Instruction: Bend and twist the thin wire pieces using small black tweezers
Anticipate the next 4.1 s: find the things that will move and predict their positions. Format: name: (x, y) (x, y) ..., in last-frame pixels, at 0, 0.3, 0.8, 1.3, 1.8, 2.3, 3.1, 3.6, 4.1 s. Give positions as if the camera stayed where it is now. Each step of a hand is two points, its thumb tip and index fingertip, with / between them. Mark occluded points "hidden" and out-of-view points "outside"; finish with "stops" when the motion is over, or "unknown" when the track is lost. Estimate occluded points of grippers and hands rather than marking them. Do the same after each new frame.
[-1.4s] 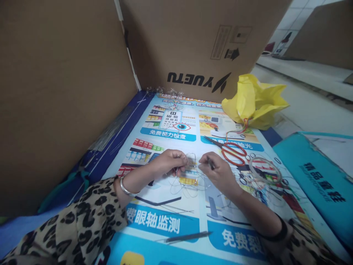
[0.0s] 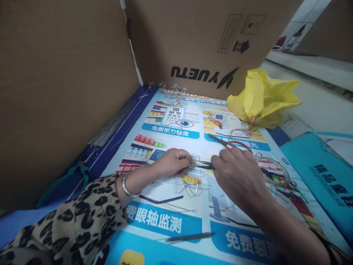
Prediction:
right hand: (219, 164)/(218, 167) (215, 162)/(214, 165) (214, 161)/(213, 165) (214, 162)/(212, 164) (215, 161)/(214, 166) (215, 161)/(215, 164) (213, 166)/(213, 167) (214, 166)/(213, 167) (214, 162)/(213, 162)

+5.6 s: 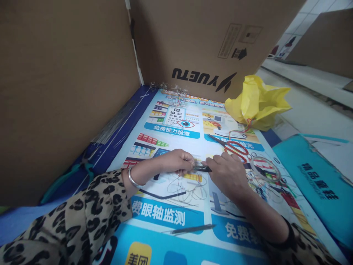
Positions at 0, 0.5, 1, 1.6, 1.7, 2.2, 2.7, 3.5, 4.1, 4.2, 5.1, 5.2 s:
small black pliers-style tweezers: (205, 169) (205, 171) (209, 168) (210, 167) (210, 167) (210, 167) (207, 169) (213, 168) (213, 168) (214, 168) (217, 165) (216, 165)
left hand: (192, 169)/(192, 171) (191, 170)/(191, 172) (198, 164)/(195, 168) stops
right hand: (210, 163)/(210, 166) (208, 165)/(210, 170) (213, 168)/(212, 170) (214, 167)/(210, 169) (215, 167)/(210, 167) (217, 166)/(214, 167) (215, 167)/(212, 169) (209, 168)/(203, 170) (209, 169)/(208, 174) (209, 168)/(210, 174) (209, 165)/(217, 173) (208, 165)/(215, 172)

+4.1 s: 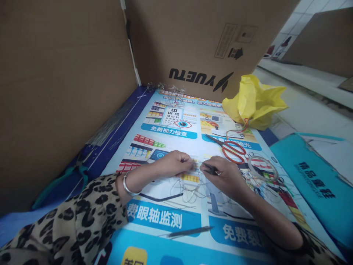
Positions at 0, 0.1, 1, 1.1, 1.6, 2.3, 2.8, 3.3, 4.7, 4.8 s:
small black pliers-style tweezers: (210, 169) (211, 169) (214, 166) (213, 166) (225, 155) (219, 161) (213, 164) (207, 168) (203, 175) (203, 175)
thin looped wire flower piece: (191, 183) (191, 183) (193, 182) (193, 182) (193, 180) (191, 179) (191, 181) (188, 186) (186, 191) (186, 191)
left hand: (195, 166)/(189, 172) (196, 166)/(188, 171) (194, 164)/(192, 168) (194, 164)/(191, 168) (194, 163)/(190, 167) (193, 160)/(187, 165) (192, 166)/(188, 170) (191, 170)/(191, 173) (190, 178)/(190, 181) (190, 177)/(190, 180)
right hand: (206, 170)/(205, 175) (206, 169)/(207, 175) (206, 165)/(214, 174) (205, 165)/(212, 173) (212, 154)/(209, 153) (209, 163)/(205, 155) (211, 168)/(210, 156) (205, 172)/(204, 162) (202, 176)/(202, 166) (202, 176)/(202, 166)

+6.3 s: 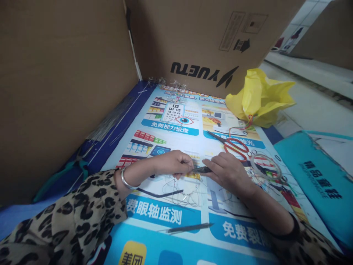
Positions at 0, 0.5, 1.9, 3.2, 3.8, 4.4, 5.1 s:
small black pliers-style tweezers: (205, 169) (204, 169) (213, 161) (208, 162) (207, 163) stops
thin looped wire flower piece: (188, 185) (188, 184) (193, 172) (193, 171) (193, 175) (193, 177) (193, 179)
left hand: (191, 171)/(190, 175) (191, 171)/(190, 173) (192, 157)/(191, 161) (190, 158)/(190, 163) (193, 160)/(191, 164) (193, 160)/(191, 167) (192, 162)/(191, 168)
right hand: (204, 173)/(204, 163) (203, 173)/(205, 164) (208, 163)/(210, 158) (205, 167)/(212, 160) (206, 167)/(211, 160) (206, 168)/(211, 162) (205, 169)/(210, 164)

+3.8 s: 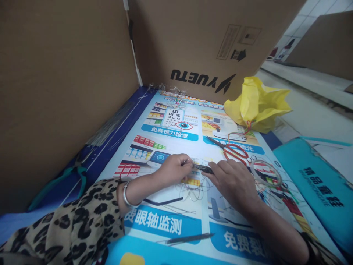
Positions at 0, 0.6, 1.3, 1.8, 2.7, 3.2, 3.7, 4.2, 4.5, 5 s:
small black pliers-style tweezers: (207, 169) (206, 170) (207, 171) (206, 172) (210, 168) (212, 165) (209, 169) (210, 168) (209, 170) (207, 153)
thin looped wire flower piece: (193, 182) (193, 184) (193, 186) (191, 187) (191, 180) (192, 180) (191, 177) (192, 174) (193, 175) (190, 166)
left hand: (193, 166)/(191, 171) (193, 166)/(191, 173) (192, 168)/(191, 174) (191, 169)/(189, 175) (190, 163)/(188, 168) (190, 163)/(188, 169) (188, 161)/(188, 166) (189, 160)/(190, 165) (191, 161)/(193, 165) (185, 151)/(186, 150)
right hand: (206, 173)/(211, 167) (206, 174)/(211, 168) (205, 175)/(210, 170) (204, 176)/(210, 173) (206, 171)/(211, 169) (207, 168)/(213, 165) (205, 172)/(212, 173) (206, 171)/(213, 172) (206, 172)/(214, 178) (203, 156)/(214, 164)

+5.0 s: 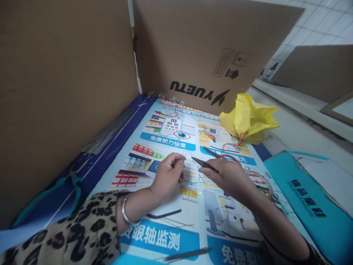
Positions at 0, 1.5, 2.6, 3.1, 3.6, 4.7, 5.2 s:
small black pliers-style tweezers: (204, 164) (204, 173) stops
thin looped wire flower piece: (189, 177) (191, 188) (191, 191) stops
left hand: (184, 162)/(185, 160) (186, 175)/(190, 171) (188, 175)/(189, 173) (187, 175)/(189, 171) (189, 175)/(190, 174) stops
right hand: (201, 167)/(211, 174) (202, 177)/(210, 182) (203, 179)/(210, 179) stops

